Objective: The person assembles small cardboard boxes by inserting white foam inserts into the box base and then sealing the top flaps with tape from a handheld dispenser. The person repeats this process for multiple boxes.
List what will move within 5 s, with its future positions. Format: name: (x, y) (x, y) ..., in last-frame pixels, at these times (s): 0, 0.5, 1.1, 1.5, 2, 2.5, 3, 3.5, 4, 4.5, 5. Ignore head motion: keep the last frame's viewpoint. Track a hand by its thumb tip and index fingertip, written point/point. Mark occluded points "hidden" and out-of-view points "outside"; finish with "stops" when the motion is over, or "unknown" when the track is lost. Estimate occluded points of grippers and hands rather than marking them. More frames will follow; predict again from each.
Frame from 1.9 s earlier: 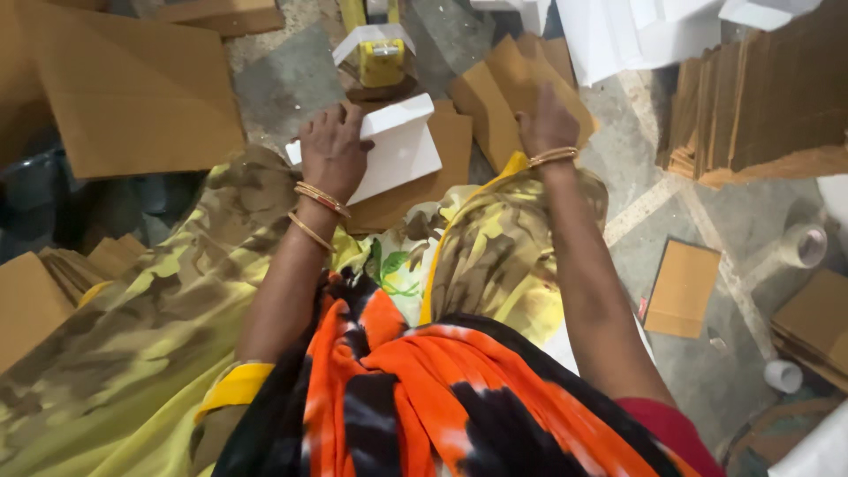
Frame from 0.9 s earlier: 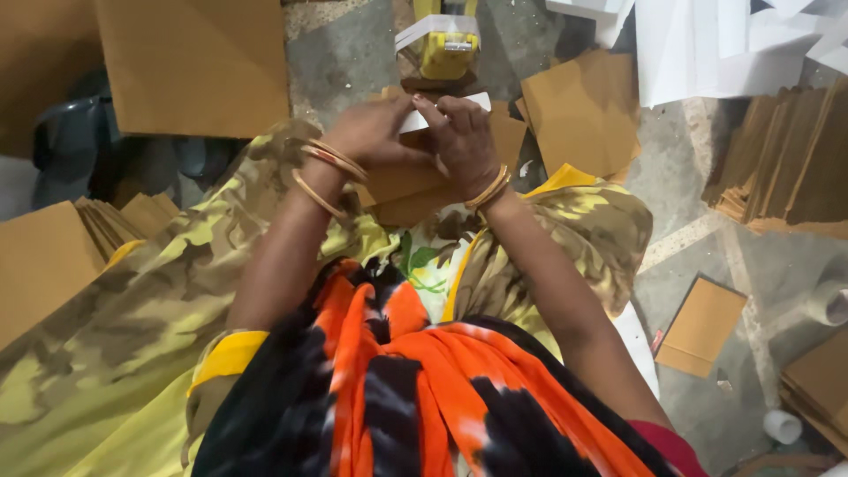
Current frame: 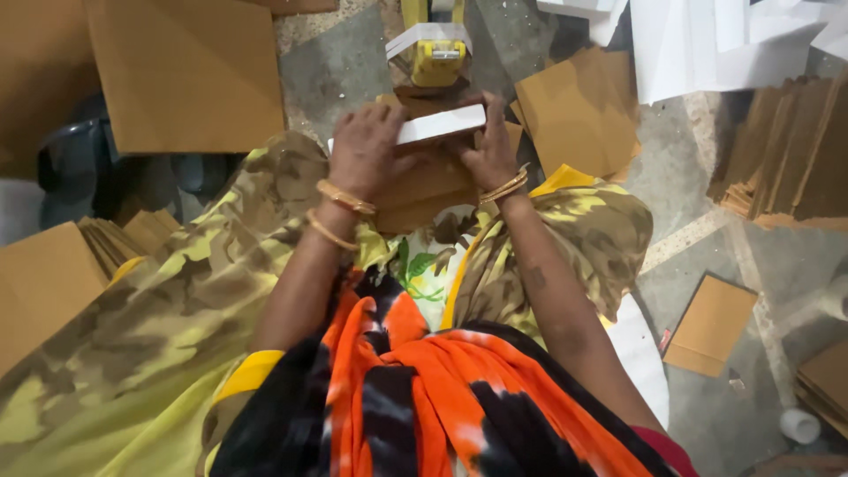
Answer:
white L-shaped foam piece: (413, 129) (416, 131) (416, 125) (419, 122) (424, 114) (423, 120) (422, 115) (424, 114) (422, 116) (438, 140) (437, 131)
small folded brown cardboard sheet: (424, 178) (417, 178) (431, 174) (431, 171) (435, 167) (428, 169) (432, 167) (431, 164) (430, 165) (439, 180) (441, 171)
left hand: (418, 155)/(395, 120) (330, 108)/(352, 121) (419, 136)/(410, 100) (426, 132)/(419, 103) (430, 130)/(420, 101) (413, 124)/(417, 107) (414, 122)/(419, 104) (417, 128)/(420, 102) (411, 127)/(419, 104) (424, 146)/(432, 121) (433, 148)/(438, 120)
right hand: (449, 141)/(473, 99) (448, 148)/(469, 99) (451, 135)/(470, 102) (455, 136)/(470, 103) (453, 35)/(451, 45) (459, 147)/(457, 145) (470, 134)/(490, 106) (452, 136)/(473, 74) (456, 87)/(470, 25) (463, 120)/(463, 75) (483, 122)/(479, 104)

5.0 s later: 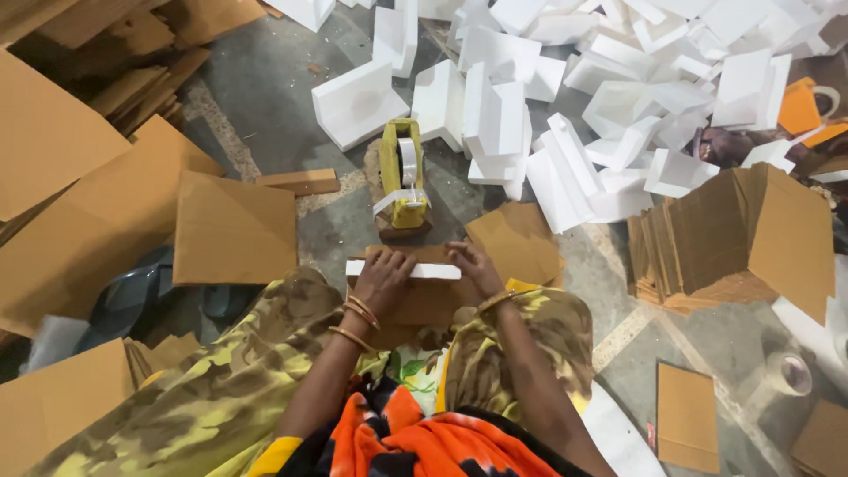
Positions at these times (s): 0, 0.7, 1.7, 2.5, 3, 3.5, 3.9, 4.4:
white L-shaped foam piece: (413, 269) (421, 256) (430, 260) (451, 243) (452, 243) (454, 259) (450, 285) (450, 287)
small folded brown cardboard sheet: (419, 299) (418, 289) (429, 298) (461, 275) (438, 282) (443, 294) (444, 316) (444, 316)
left hand: (411, 280)/(412, 259) (383, 270)/(388, 247) (384, 274)/(383, 252) (415, 262)/(409, 239) (409, 272)/(404, 244) (411, 278)/(405, 247) (414, 302)/(404, 280) (416, 305)/(412, 275)
right hand: (448, 261)/(444, 249) (441, 275)/(447, 261) (430, 195)/(428, 207) (422, 278)/(416, 272) (440, 264)/(448, 252) (418, 241)/(424, 198) (414, 271)/(417, 245) (417, 270)/(411, 252)

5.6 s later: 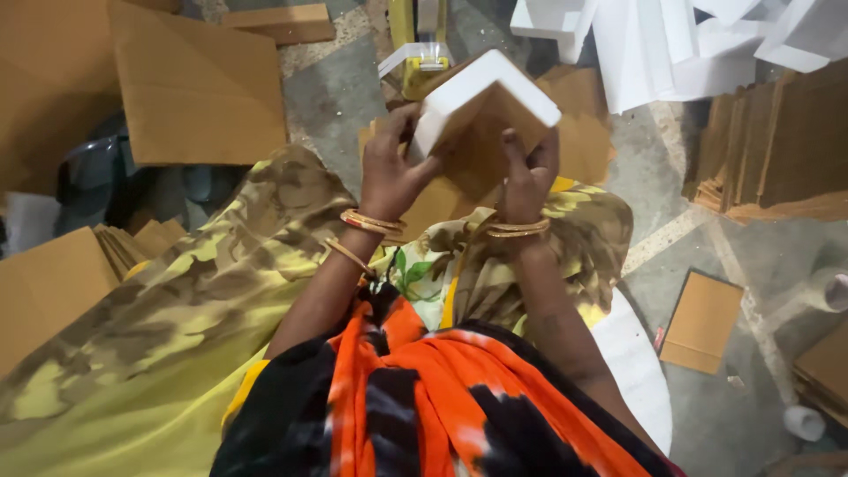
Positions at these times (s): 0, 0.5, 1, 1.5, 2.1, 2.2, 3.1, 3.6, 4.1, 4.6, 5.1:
white L-shaped foam piece: (485, 82) (407, 132) (406, 131) (407, 128) (408, 128) (409, 126) (423, 139) (428, 127) stops
small folded brown cardboard sheet: (482, 143) (420, 172) (418, 174) (419, 174) (418, 173) (422, 170) (430, 178) (428, 171) stops
left hand: (441, 154)/(420, 108) (400, 140)/(405, 121) (400, 137)/(403, 117) (402, 140)/(405, 120) (403, 141)/(407, 118) (405, 139)/(409, 117) (420, 145)/(428, 124) (427, 148)/(429, 119) (427, 145)/(432, 116) (426, 142)/(433, 115) (433, 150)/(434, 117)
right hand: (510, 141)/(520, 117) (482, 127)/(486, 110) (450, 131)/(448, 130) (455, 149)/(462, 139) (446, 95)/(451, 47) (438, 95)/(443, 37) (474, 118)/(476, 101) (445, 149)/(453, 131) (440, 148)/(451, 128) (451, 143)/(459, 125) (452, 147)/(457, 129)

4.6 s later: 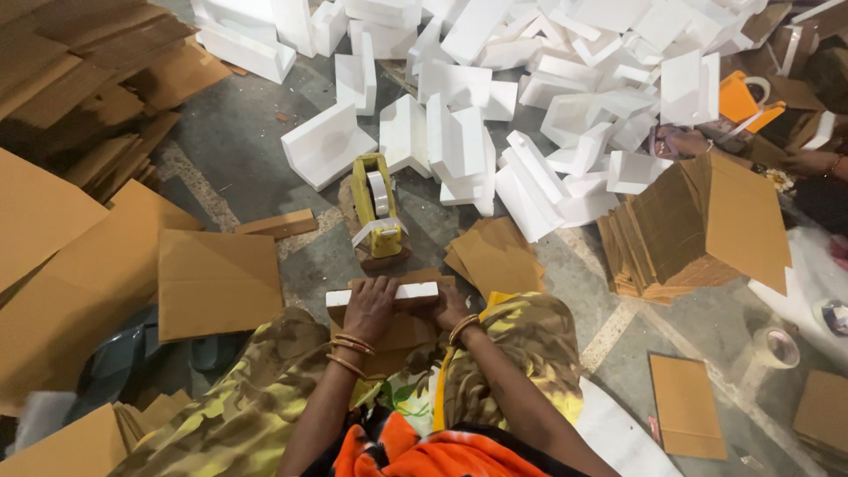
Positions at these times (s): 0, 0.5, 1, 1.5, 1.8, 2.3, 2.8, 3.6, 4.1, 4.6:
right hand: (416, 303)/(421, 288) (418, 306)/(420, 291) (422, 303)/(425, 288) (418, 303)/(419, 289) (424, 298)/(423, 284) (412, 308)/(417, 290) (412, 306)/(418, 290) (413, 305)/(414, 292) (409, 306)/(414, 291) (435, 272)/(435, 255)

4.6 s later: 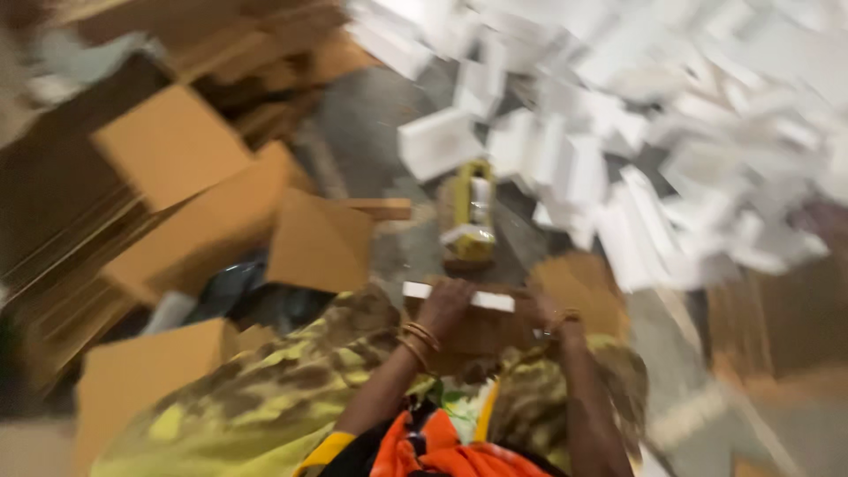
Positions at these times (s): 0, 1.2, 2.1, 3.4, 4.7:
white L-shaped foam piece: (469, 298) (408, 277) (458, 296) (459, 286) (461, 284)
small folded brown cardboard sheet: (474, 331) (441, 334) (457, 331) (451, 319) (457, 319)
left hand: (464, 302)/(468, 291) (463, 287)/(461, 266) (451, 300)/(461, 282) (439, 295)/(442, 275) (413, 294)/(417, 272)
right hand: (512, 287)/(515, 270) (447, 256)/(417, 225) (475, 313)/(485, 287) (472, 306)/(486, 291) (484, 299)/(495, 286)

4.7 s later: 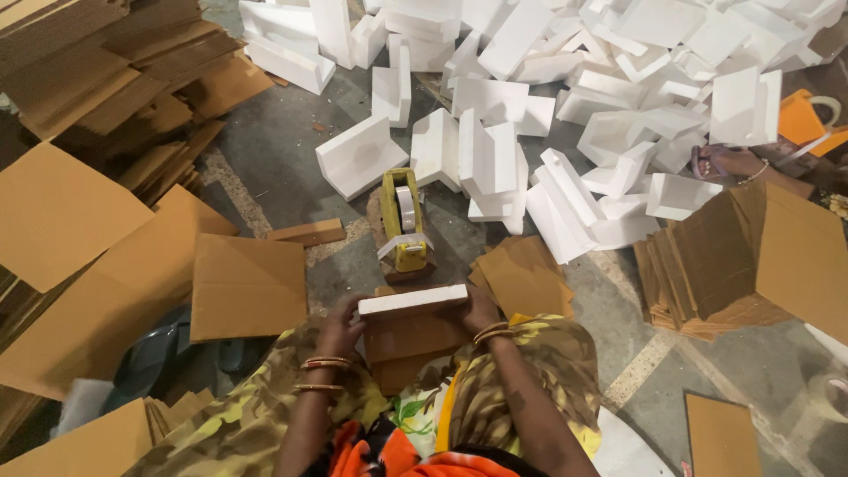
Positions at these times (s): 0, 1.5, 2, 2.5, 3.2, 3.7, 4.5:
white L-shaped foam piece: (413, 299) (414, 296) (414, 293) (413, 297) (430, 303) (424, 306) (448, 300)
small folded brown cardboard sheet: (416, 337) (416, 334) (412, 332) (413, 334) (430, 338) (426, 341) (462, 332)
left hand: (368, 320)/(367, 297) (372, 318)/(367, 296) (364, 314)/(363, 290) (356, 311)/(359, 289) (380, 318)/(376, 297) (389, 322)/(387, 304) (414, 319)/(408, 298)
right hand: (439, 310)/(447, 294) (439, 311)/(450, 296) (437, 308)/(443, 299) (435, 311)/(445, 294) (488, 306)/(480, 293) (418, 239)/(417, 245) (421, 331)/(418, 331)

